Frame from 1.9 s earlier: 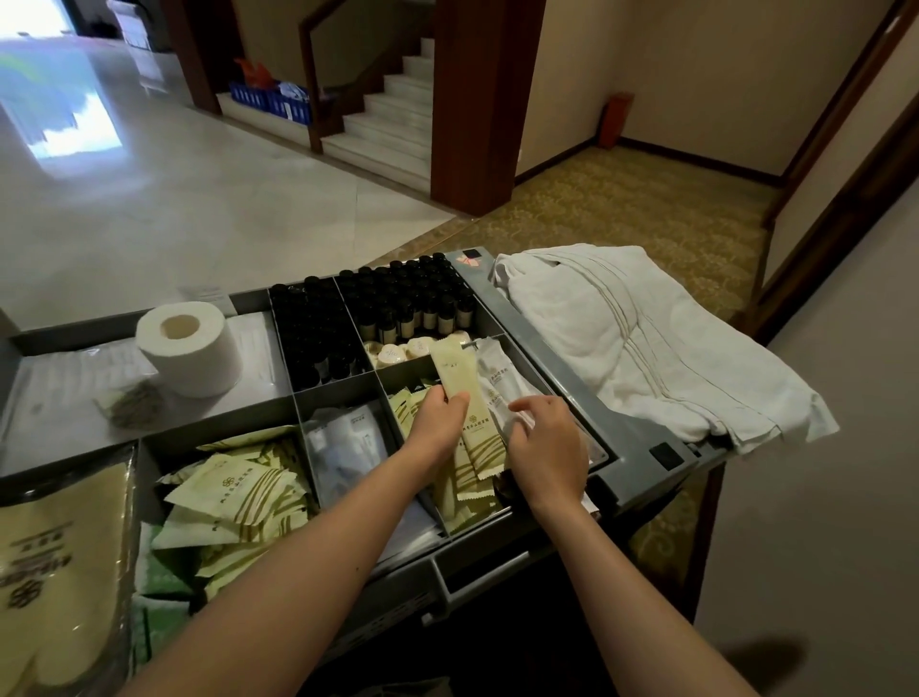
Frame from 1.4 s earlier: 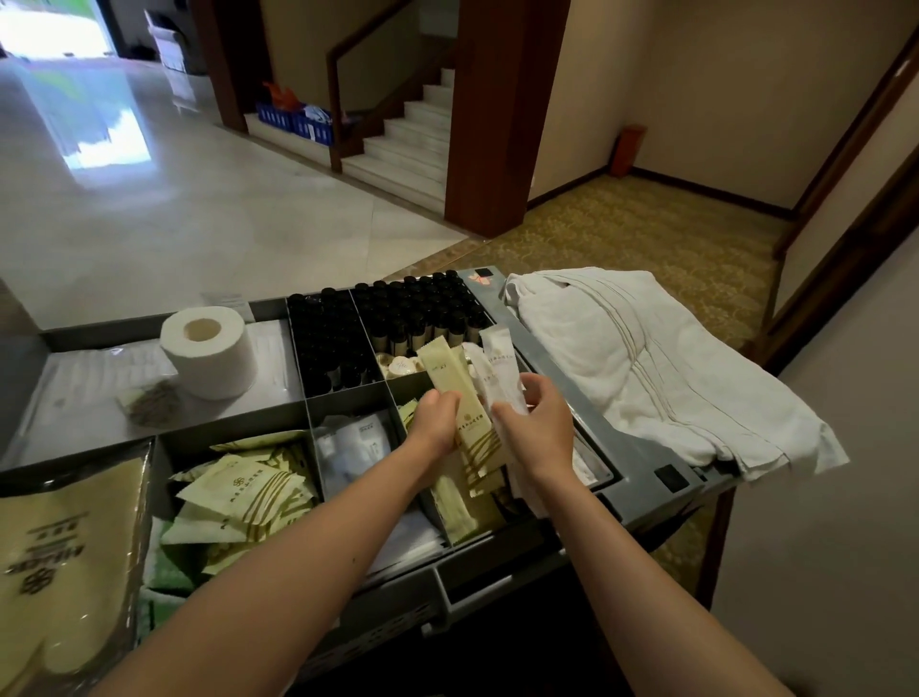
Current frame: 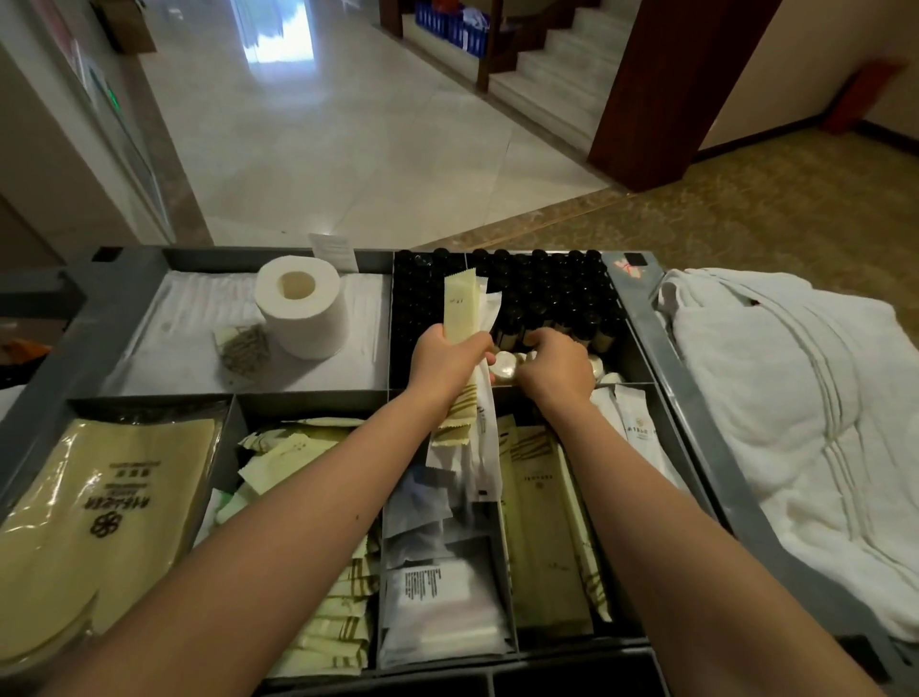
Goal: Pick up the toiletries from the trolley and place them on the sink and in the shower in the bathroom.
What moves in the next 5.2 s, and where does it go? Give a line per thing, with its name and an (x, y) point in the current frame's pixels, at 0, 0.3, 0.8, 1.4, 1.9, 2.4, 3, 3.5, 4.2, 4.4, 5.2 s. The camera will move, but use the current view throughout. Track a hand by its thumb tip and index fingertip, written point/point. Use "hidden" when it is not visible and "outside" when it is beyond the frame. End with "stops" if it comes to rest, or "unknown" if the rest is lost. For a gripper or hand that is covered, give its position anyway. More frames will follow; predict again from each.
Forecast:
long yellow toiletry packets: (461, 328) (458, 329) (452, 330) (453, 331) (468, 343) (586, 573) hidden hidden hidden hidden hidden
long white toiletry packets: (484, 407) (484, 411) (481, 407) (482, 407) (484, 429) outside outside hidden hidden hidden hidden
small round wrapped soap: (504, 365) (516, 355) (505, 354) (503, 356) (522, 370) (623, 686) hidden hidden hidden hidden hidden
left hand: (493, 345)/(476, 336) (487, 346)/(472, 339) (481, 346)/(465, 337) (481, 350)/(466, 340) (503, 363)/(490, 356) (632, 665)/(611, 605) unknown
right hand: (528, 367)/(527, 337) (513, 352)/(522, 324) (494, 361)/(503, 333) (494, 361)/(502, 335) (512, 381)/(536, 346) (586, 674)/(657, 636) unknown

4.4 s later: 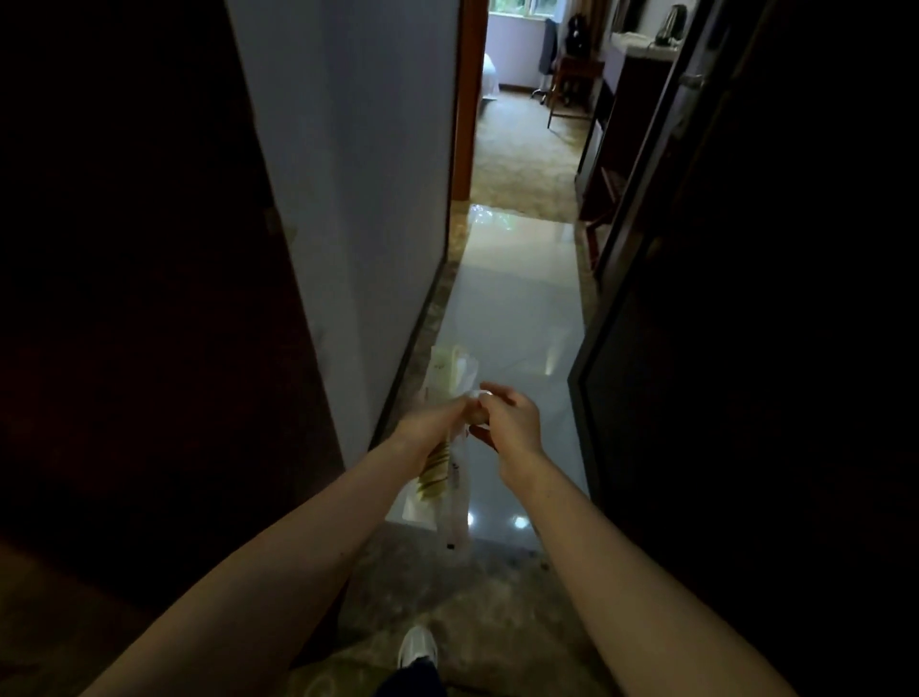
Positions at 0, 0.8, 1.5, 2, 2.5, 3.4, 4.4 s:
long yellow toiletry packets: (441, 398) (525, 207) (533, 166) (523, 127) (520, 105) (467, 70) (410, 60)
long white toiletry packets: (458, 457) (537, 236) (544, 169) (533, 130) (530, 104) (479, 74) (412, 58)
small round wrapped soap: (480, 397) (550, 222) (557, 152) (543, 124) (537, 97) (485, 72) (413, 54)
small round wrapped soap: hidden hidden (553, 154) (540, 125) hidden hidden hidden
left hand: (480, 397)/(462, 392) (551, 203)/(538, 210) (543, 150)/(546, 160) (535, 114)/(529, 118) (528, 91)/(521, 98) (477, 66)/(469, 73) (409, 54)/(408, 56)
right hand: (480, 401)/(479, 388) (546, 212)/(539, 213) (552, 141)/(550, 146) (538, 115)/(537, 119) (531, 93)/(530, 93) (481, 67)/(480, 71) (408, 50)/(407, 50)

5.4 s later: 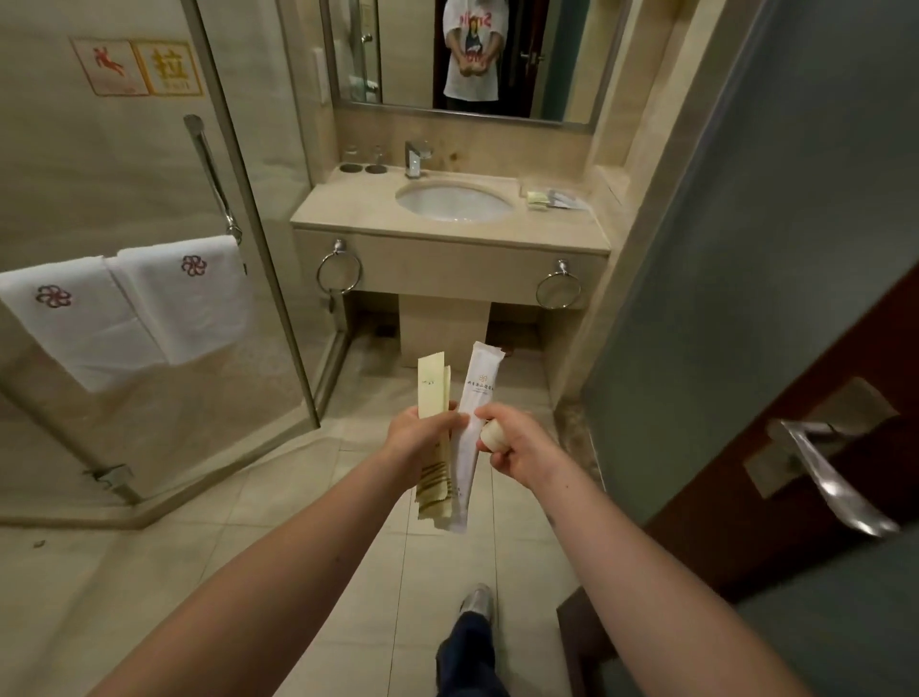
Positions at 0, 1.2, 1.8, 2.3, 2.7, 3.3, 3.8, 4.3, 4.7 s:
long yellow toiletry packets: (434, 435) (492, 194) (532, 176) (550, 174) (548, 201) (553, 205) (553, 205) hidden hidden
long white toiletry packets: (471, 434) (511, 194) (546, 173) (567, 161) (573, 159) (569, 176) (560, 192) (549, 206) (562, 206)
small round wrapped soap: (494, 434) (522, 186) (555, 165) (573, 154) hidden hidden hidden hidden (566, 184)
left hand: (469, 418)/(459, 412) (506, 174)/(505, 186) (532, 167)/(534, 169) (551, 167)/(557, 162) (562, 192)/(569, 192) (557, 187)/(558, 188) (542, 173)/(542, 173) (535, 194)/(544, 194) (545, 188)/(549, 188)
right hand: (476, 418)/(475, 419) (519, 183)/(517, 181) (550, 162)/(548, 165) (572, 153)/(568, 154) (576, 150)/(573, 149) (571, 166)/(567, 165) (556, 185)/(556, 191) (552, 199)/(546, 203) (561, 186)/(560, 188)

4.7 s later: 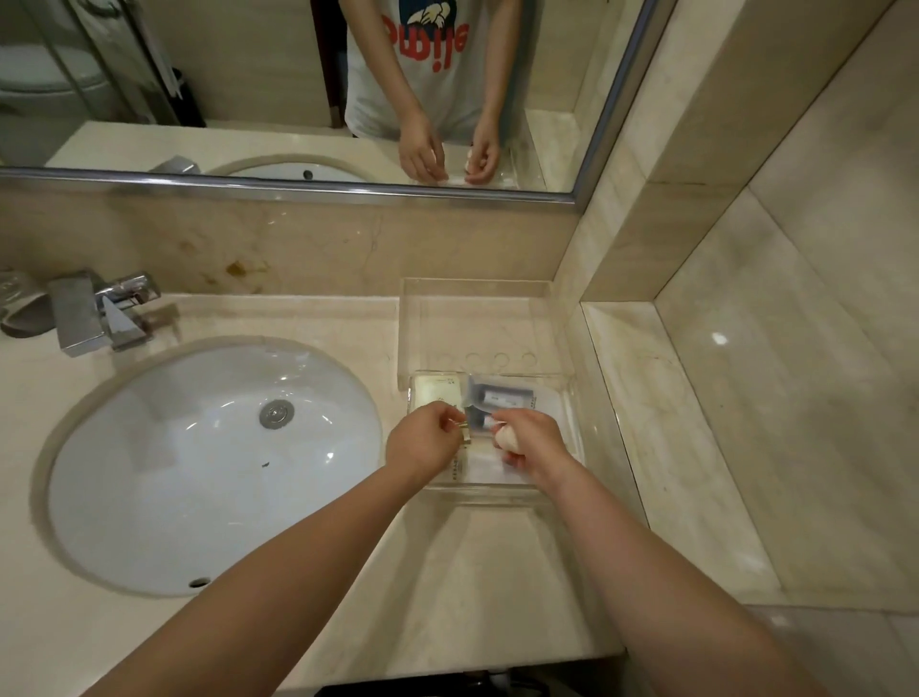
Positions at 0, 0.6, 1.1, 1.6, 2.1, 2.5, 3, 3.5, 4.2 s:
small round wrapped soap: (507, 438) (534, 401) (534, 413) (534, 409) (534, 433) stops
small round wrapped soap: hidden (516, 424) (505, 415) (503, 410) (500, 430) stops
left hand: (452, 428)/(466, 420) (501, 419)/(503, 412) (496, 428)/(501, 413) (486, 424)/(492, 414) (470, 461)/(476, 448) (460, 498)/(453, 478) (435, 499)/(444, 476) (444, 498)/(452, 470) (443, 498)/(450, 469)
right hand: (495, 419)/(493, 422) (515, 410)/(509, 403) (527, 430)/(528, 418) (534, 433)/(530, 419) (503, 476)/(504, 463) (500, 502)/(495, 481) (520, 500)/(499, 481) (521, 497)/(500, 478) (511, 488)/(490, 464)

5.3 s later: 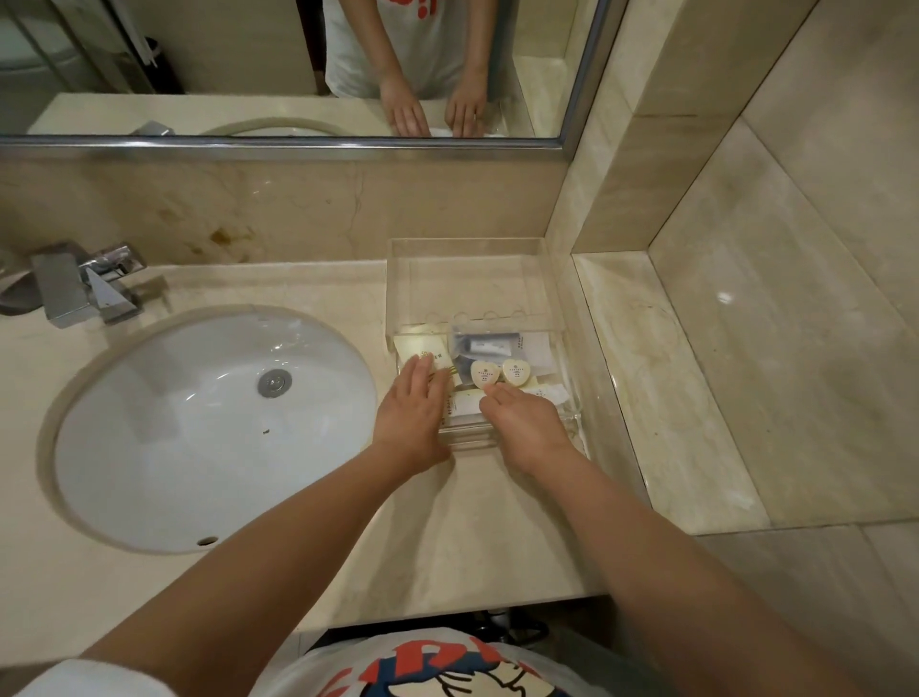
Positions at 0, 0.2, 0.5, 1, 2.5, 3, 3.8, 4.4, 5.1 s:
clear acrylic amenity tray: (484, 388) (485, 387) (485, 382) (487, 377) (478, 347) (474, 323) (469, 298) (470, 292) (475, 299)
left hand: (450, 447)/(442, 368) (453, 448)/(439, 354) (454, 446)/(444, 350) (459, 442)/(465, 350) (446, 406)/(470, 334) (412, 381)/(435, 346) (411, 353)/(423, 329) (427, 339)/(435, 312) (450, 360)/(461, 334)
right hand: (512, 430)/(488, 407) (513, 432)/(488, 404) (507, 425)/(487, 390) (516, 414)/(497, 388) (509, 391)/(492, 376) (518, 387)/(500, 357) (515, 338)/(500, 322) (499, 336)/(500, 320) (504, 361)/(518, 341)

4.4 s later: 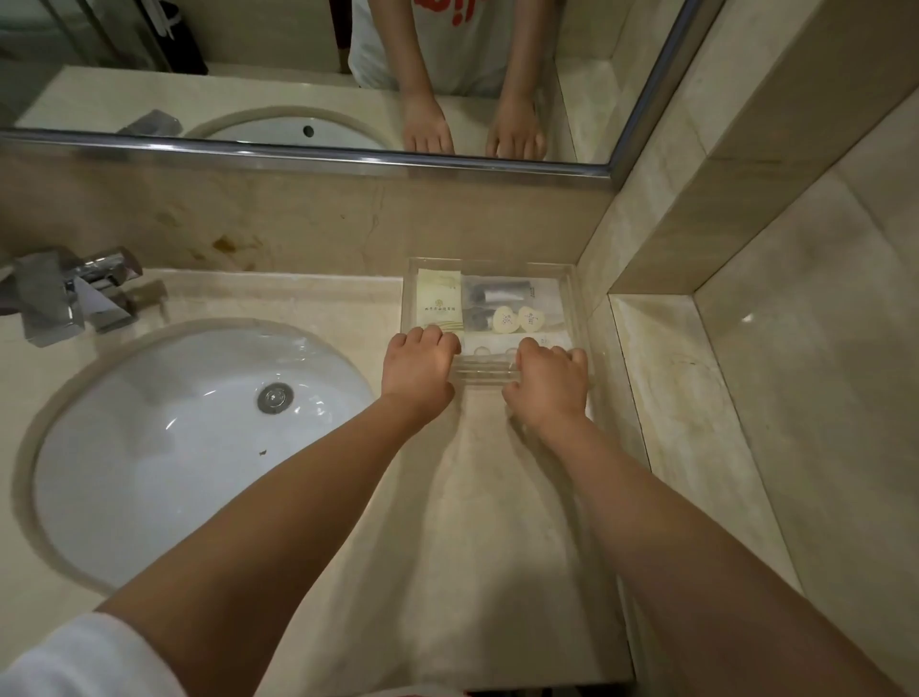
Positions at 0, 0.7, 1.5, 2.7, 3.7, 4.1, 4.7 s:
left hand: (441, 378)/(452, 347) (467, 419)/(482, 388) outside unknown
right hand: (520, 380)/(522, 362) (528, 425)/(545, 401) outside unknown

